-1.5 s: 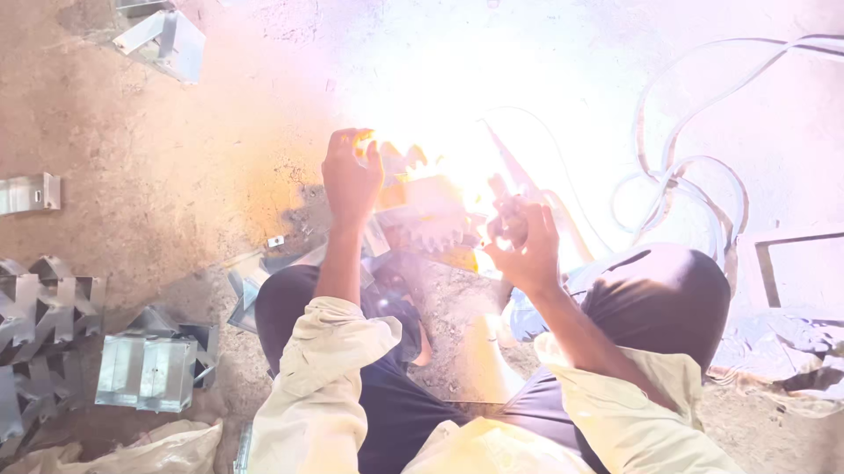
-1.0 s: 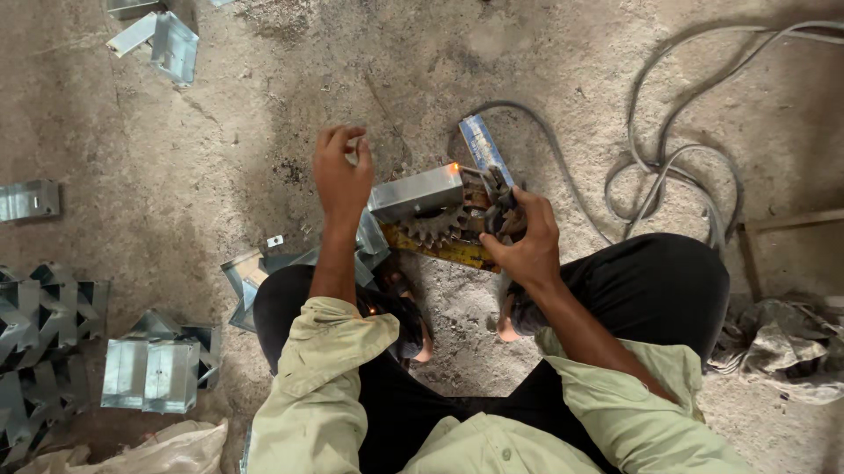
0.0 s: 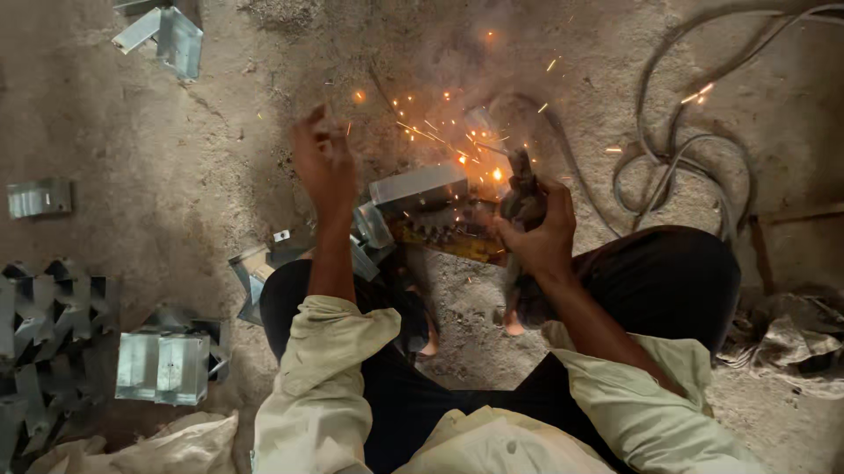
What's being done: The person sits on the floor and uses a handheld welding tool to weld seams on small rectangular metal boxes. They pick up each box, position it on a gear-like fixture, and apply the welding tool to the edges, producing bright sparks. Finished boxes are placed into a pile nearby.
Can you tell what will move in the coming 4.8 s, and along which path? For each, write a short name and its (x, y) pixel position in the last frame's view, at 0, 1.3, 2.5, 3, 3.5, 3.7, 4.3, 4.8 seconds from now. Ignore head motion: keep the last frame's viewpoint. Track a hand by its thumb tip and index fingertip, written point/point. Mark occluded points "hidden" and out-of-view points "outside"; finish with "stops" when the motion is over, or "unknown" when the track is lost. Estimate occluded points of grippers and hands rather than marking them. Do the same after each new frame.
rectangular galvanized metal box: (418, 188) (414, 158) (414, 161) (412, 161) (408, 162) (425, 181) (420, 184) (424, 191)
left hand: (340, 128)/(328, 107) (412, 163)/(419, 166) (416, 164)/(428, 175) (414, 162)/(426, 171) (408, 158)/(418, 163) (437, 174)/(434, 168) (432, 206)/(437, 196) (430, 187)/(438, 168)
right hand: (500, 220)/(536, 178) (486, 226)/(519, 175) (484, 223)/(515, 174) (485, 220)/(514, 172) (491, 215)/(529, 171) stops

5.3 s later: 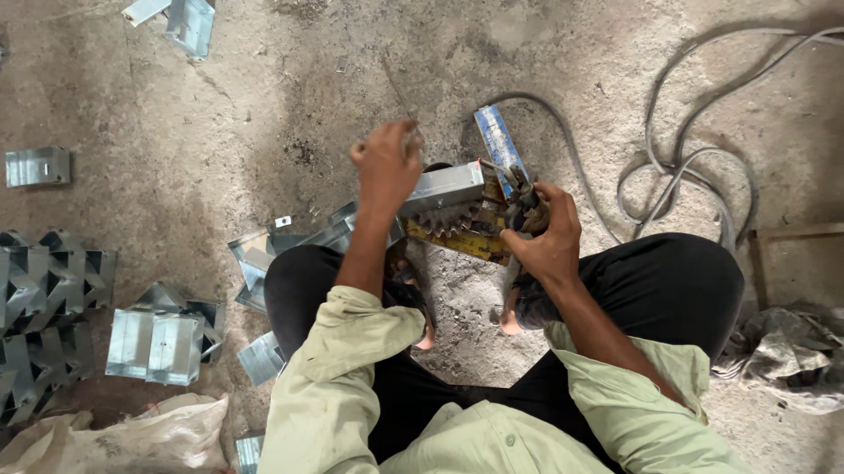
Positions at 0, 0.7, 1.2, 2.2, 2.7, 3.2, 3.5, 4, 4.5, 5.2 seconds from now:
welding electrode holder: (526, 211) (526, 210) (544, 202) (554, 199) (554, 197) (547, 200) (531, 205) (525, 208) (532, 205) (532, 207)
rectangular galvanized metal box: (438, 188) (438, 188) (438, 188) (438, 188) (438, 188) (431, 147) (432, 159) stops
left hand: (416, 142)/(416, 126) (334, 123)/(333, 111) (262, 117)/(239, 96) (438, 186)/(436, 159) (438, 170)/(406, 105) (432, 150)/(427, 148) (426, 158)/(425, 164) (430, 158)/(430, 171) (366, 125)/(369, 139) (273, 127)/(280, 150)
right hand: (509, 229)/(538, 186) (510, 228)/(534, 186) (518, 223)/(552, 183) (525, 212)/(570, 175) (526, 212)/(571, 176) (520, 215)/(566, 176) (506, 225)/(542, 184) stops

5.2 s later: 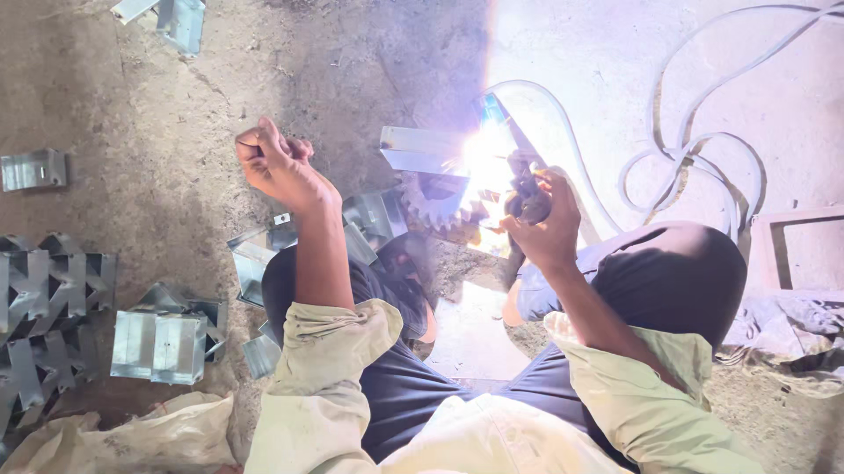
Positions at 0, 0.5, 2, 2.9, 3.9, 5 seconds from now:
welding electrode holder: (527, 195) (537, 190) (550, 180) (552, 183) (550, 185) (537, 182)
rectangular galvanized metal box: (427, 150) (427, 150) (109, 104) (13, 211) stops
rectangular galvanized metal box: hidden hidden hidden (303, 334) (440, 170) (454, 163)
left hand: (261, 121)/(269, 144) (260, 129)/(272, 151) (222, 145)/(203, 133) (324, 322)/(323, 318) (452, 190)/(447, 146) (414, 116)/(408, 108)
right hand: (507, 215)/(535, 175) (513, 209)/(549, 168) (522, 203)/(566, 165) (528, 203)/(566, 170) (520, 201)/(565, 166) (512, 203)/(547, 160)

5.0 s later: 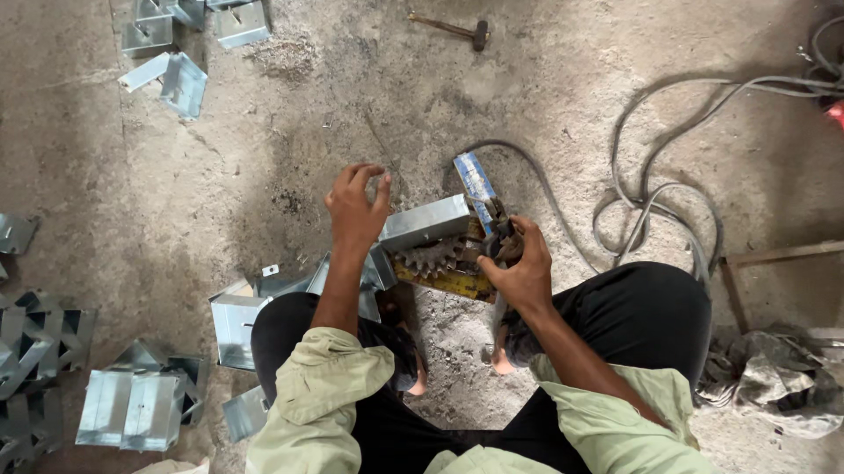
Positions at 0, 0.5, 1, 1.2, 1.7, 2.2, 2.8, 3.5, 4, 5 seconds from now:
rectangular galvanized metal box: (423, 222) (423, 222) (423, 222) (423, 222) (423, 222) (423, 222) (411, 194) stops
left hand: (387, 179)/(381, 172) (384, 175)/(380, 172) (376, 177)/(373, 174) (376, 177)/(373, 173) (375, 180)/(372, 173) (340, 171)/(331, 160) (419, 191)/(403, 192) (413, 202)/(418, 207) stops

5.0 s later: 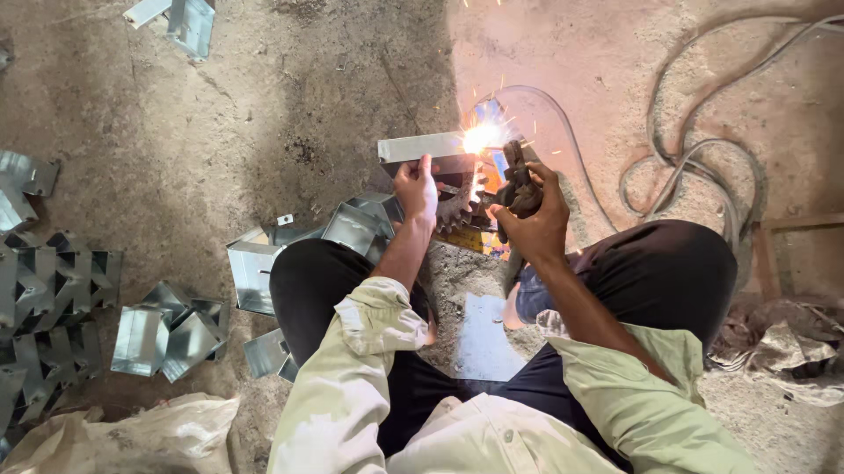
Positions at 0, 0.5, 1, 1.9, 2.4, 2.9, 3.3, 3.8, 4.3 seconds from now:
rectangular galvanized metal box: (426, 151) (425, 153) (413, 173) (430, 174) (430, 174) (430, 174) (430, 174) (428, 137) (430, 148)
left hand: (426, 154)/(429, 164) (425, 156)/(428, 157) (442, 204)/(441, 197) (430, 134)/(431, 114) (292, 107)/(294, 96) (280, 104)/(279, 91) (413, 146)/(388, 120) (430, 138)/(423, 135) (428, 152)/(428, 158)
right hand: (494, 208)/(528, 165) (506, 197)/(550, 160) (506, 198)/(552, 159) (494, 213)/(525, 166) (492, 215)/(520, 169) (494, 208)/(519, 169) (502, 200)/(541, 159) (499, 205)/(539, 163) (493, 212)/(526, 169)

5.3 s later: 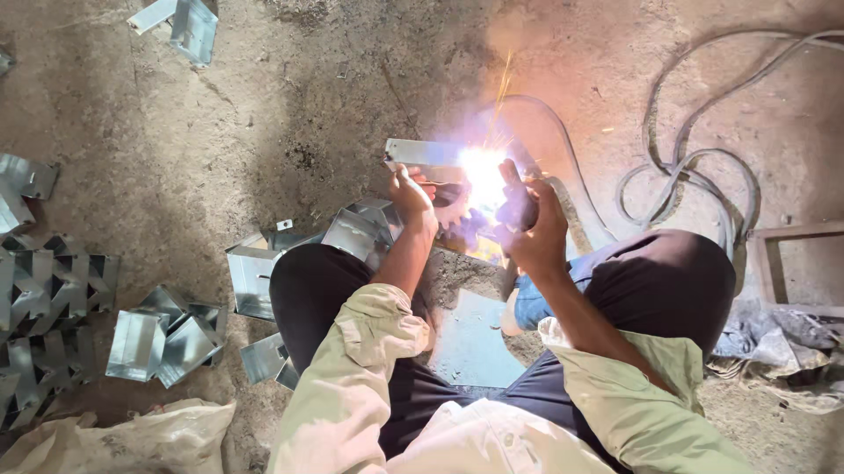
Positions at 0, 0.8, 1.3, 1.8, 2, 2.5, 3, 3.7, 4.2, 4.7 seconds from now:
welding electrode holder: (517, 204) (545, 200) (554, 194) (547, 198) (546, 196) (546, 199) (541, 196) (541, 197) (555, 199) (544, 201)
rectangular galvanized metal box: (431, 157) (434, 157) (307, 151) outside stops
rectangular galvanized metal box: hidden hidden hidden (288, 319) (292, 309) (240, 276) (433, 171) (443, 179) (333, 170) (152, 447)
left hand: (397, 166)/(415, 169) (441, 152)/(444, 155) (286, 134)/(306, 138) (277, 291)/(255, 283) (303, 297)/(294, 306) (256, 279)/(250, 279) (460, 178)/(444, 138) (445, 189)/(453, 154) (353, 211)/(352, 198) (184, 446)/(184, 440)
right hand: (500, 219)/(522, 184) (517, 213)/(561, 176) (526, 211)/(570, 177) (521, 214)/(564, 180) (521, 212)/(561, 178) (521, 216)/(562, 178) (513, 209)/(557, 174) (512, 211)/(555, 173) (526, 215)/(568, 179) (516, 219)/(557, 185)

